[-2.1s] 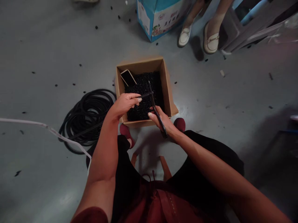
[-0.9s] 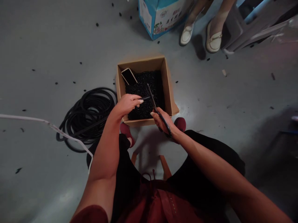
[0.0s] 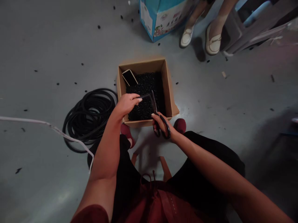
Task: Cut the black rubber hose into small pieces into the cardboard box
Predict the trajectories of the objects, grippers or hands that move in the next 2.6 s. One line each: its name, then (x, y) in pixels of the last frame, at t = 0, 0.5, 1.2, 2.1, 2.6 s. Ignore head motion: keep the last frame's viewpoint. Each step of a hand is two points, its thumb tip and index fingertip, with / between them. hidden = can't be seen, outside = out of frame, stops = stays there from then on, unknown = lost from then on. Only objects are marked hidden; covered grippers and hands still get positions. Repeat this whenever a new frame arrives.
coiled black rubber hose: (92, 120) (91, 120) (91, 120) (91, 120) (85, 123)
left hand: (141, 100)/(142, 102) (142, 98)/(144, 99) (143, 100)/(145, 101) (143, 100)/(144, 103) (144, 104)/(144, 108)

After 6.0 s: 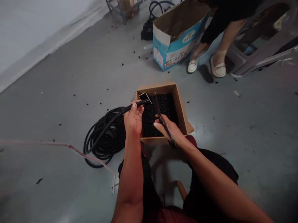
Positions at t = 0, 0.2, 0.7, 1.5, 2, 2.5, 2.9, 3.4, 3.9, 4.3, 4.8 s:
black-handled scissors: hidden (158, 119) (158, 118) (157, 118) (160, 118) (161, 116) (160, 116) (160, 119) (161, 122) (170, 114) (180, 109)
coiled black rubber hose: (109, 132) (111, 131) (113, 130) (115, 129) (115, 130) (114, 130) (114, 130) (113, 132) (113, 132) (115, 131) (116, 131)
left hand: (137, 102)/(136, 103) (139, 101)/(139, 103) (145, 102)/(143, 103) (144, 103)/(144, 104) (148, 103)/(147, 105) (148, 104)/(147, 106) (148, 104)/(146, 106) (149, 105)/(147, 108) (149, 106)/(147, 108) (155, 108)/(152, 109) (159, 110)/(157, 108)

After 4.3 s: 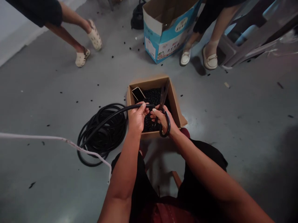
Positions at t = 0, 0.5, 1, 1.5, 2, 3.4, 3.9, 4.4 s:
black-handled scissors: (162, 108) (172, 102) (156, 109) (151, 114) (151, 114) (153, 114) (154, 116) (154, 118)
left hand: (147, 102)/(144, 103) (151, 105)/(148, 102) (135, 99)/(133, 100) (133, 99)/(132, 100) (136, 99)/(135, 100) (140, 100)/(138, 102) (142, 102)/(141, 104) (143, 102)/(141, 103)
right hand: (151, 109)/(156, 109) (160, 105)/(165, 102) (147, 113)/(148, 113) (144, 118)/(144, 117) (144, 117)/(144, 117) (145, 116)/(152, 120) unknown

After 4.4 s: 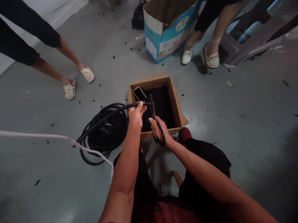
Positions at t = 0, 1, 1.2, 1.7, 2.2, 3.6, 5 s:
right hand: (148, 118)/(153, 123) (146, 119)/(147, 121) (146, 119)/(147, 120) (146, 118)/(147, 119) (149, 115)/(150, 119) unknown

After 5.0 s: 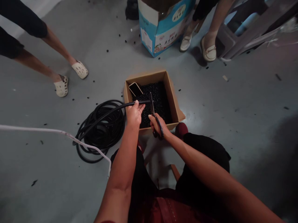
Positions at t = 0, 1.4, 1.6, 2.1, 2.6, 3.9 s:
left hand: (139, 100)/(137, 102) (138, 99)/(136, 102) (136, 99)/(135, 101) (131, 95)/(131, 99) (135, 94)/(135, 98) (135, 93)/(135, 98)
right hand: (148, 115)/(150, 119) (149, 116)/(152, 120) (148, 115)/(151, 120) (145, 116)/(146, 120) (146, 113)/(145, 115) (146, 112)/(145, 114)

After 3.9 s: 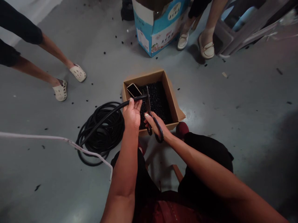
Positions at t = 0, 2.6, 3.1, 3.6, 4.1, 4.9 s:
black-handled scissors: (150, 111) (152, 121) (150, 120) (149, 119) (150, 116) (149, 115)
left hand: (132, 95)/(132, 100) (138, 107)/(137, 108) (130, 98)/(130, 103) (130, 96)/(131, 103) (134, 97)/(133, 102) (134, 97)/(134, 102)
right hand: (144, 114)/(143, 116) (146, 120)/(149, 126) (144, 121)/(146, 125) (142, 122)/(144, 124) (143, 119)/(145, 121) (141, 119)/(143, 120)

